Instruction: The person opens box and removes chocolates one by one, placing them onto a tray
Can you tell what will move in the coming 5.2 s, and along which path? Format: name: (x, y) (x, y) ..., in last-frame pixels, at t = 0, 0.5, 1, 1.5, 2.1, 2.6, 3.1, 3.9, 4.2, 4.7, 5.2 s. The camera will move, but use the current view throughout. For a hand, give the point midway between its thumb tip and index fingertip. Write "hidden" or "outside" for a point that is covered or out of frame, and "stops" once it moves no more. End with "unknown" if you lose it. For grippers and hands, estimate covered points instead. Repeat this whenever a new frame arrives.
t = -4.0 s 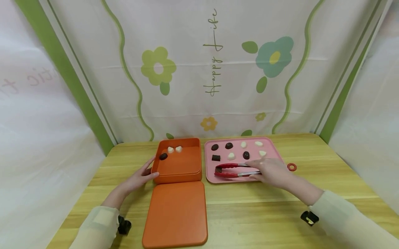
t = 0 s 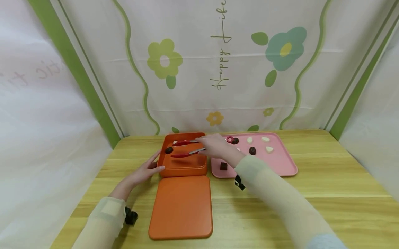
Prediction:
red and steel tongs: (199, 146) (195, 146) (194, 147) (193, 148) (195, 147) (200, 144) (205, 145) (232, 145) (243, 151) (262, 161) (279, 165)
oval dark chocolate: (169, 150) (169, 150) (169, 150) (169, 150) (169, 150) (173, 146) (174, 147) (196, 143) (207, 149) (223, 155) (239, 160)
right hand: (197, 148) (192, 149) (191, 149) (190, 150) (191, 149) (198, 145) (204, 147) (231, 147) (243, 154) (263, 165) (278, 169)

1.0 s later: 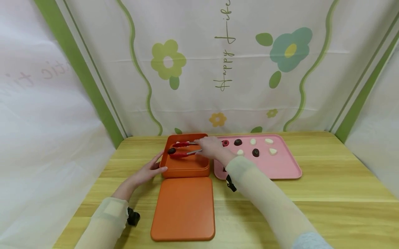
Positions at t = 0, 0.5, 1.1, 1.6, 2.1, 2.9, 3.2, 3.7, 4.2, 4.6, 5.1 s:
red and steel tongs: (197, 148) (196, 149) (198, 148) (203, 145) (208, 147) (235, 146) (247, 153) (266, 163) (283, 168) (283, 171) (283, 172)
oval dark chocolate: (171, 151) (171, 151) (172, 151) (176, 147) (177, 148) (199, 144) (210, 150) (226, 157) (243, 162) (244, 166) (244, 166)
right hand: (194, 150) (193, 151) (194, 150) (201, 146) (207, 148) (234, 149) (247, 156) (267, 167) (282, 171) (283, 174) (282, 175)

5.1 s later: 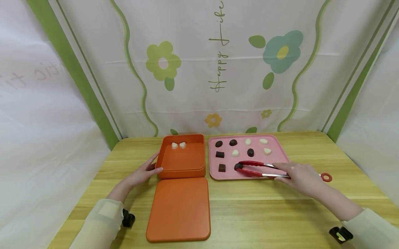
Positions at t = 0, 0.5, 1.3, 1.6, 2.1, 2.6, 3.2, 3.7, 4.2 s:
red and steel tongs: (276, 171) (275, 165) (244, 147) (230, 144) (217, 139) (212, 141) (206, 141) (203, 142) (203, 144)
right hand: (275, 174) (272, 167) (241, 150) (228, 146) (214, 140) (208, 144) (203, 144) (202, 146) (200, 147)

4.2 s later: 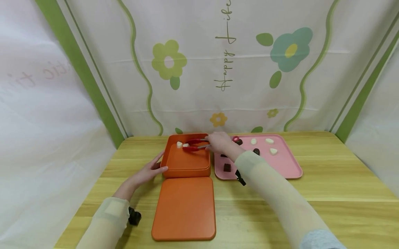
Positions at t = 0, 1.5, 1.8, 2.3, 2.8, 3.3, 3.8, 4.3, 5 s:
red and steel tongs: (208, 143) (230, 144) (245, 146) (265, 154) (288, 165) (303, 172) (301, 173) (301, 172) (279, 160)
white heart chocolate: (186, 145) (196, 144) (208, 144) (226, 148) (247, 158) (260, 163) stops
right hand: (206, 147) (228, 147) (241, 149) (265, 158) (287, 169) (301, 174) (300, 176) (300, 175) (278, 165)

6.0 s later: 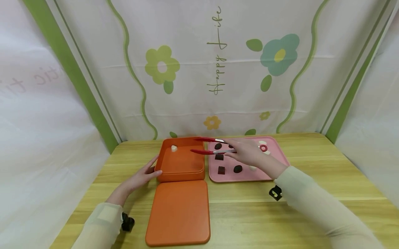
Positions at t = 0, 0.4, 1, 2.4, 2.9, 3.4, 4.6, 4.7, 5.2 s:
red and steel tongs: (224, 146) (214, 145) (202, 146) (196, 148) (196, 148) (198, 148) (214, 148) (217, 147) (239, 151)
white heart chocolate: (174, 148) (174, 148) (174, 148) (174, 148) (173, 148) (172, 149) (180, 149) (182, 148) (201, 150)
right hand: (223, 149) (211, 147) (199, 148) (193, 149) (192, 150) (194, 149) (211, 149) (215, 149) (237, 153)

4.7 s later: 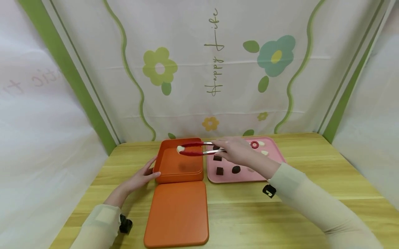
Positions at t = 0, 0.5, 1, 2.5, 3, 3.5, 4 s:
red and steel tongs: (215, 147) (237, 151) (259, 160) (317, 168) (314, 174) (313, 174) (314, 171)
white heart chocolate: (180, 149) (199, 151) (219, 155) (271, 155) (269, 164) stops
right hand: (212, 150) (234, 153) (259, 163) (316, 170) (312, 176) (311, 177) (312, 173)

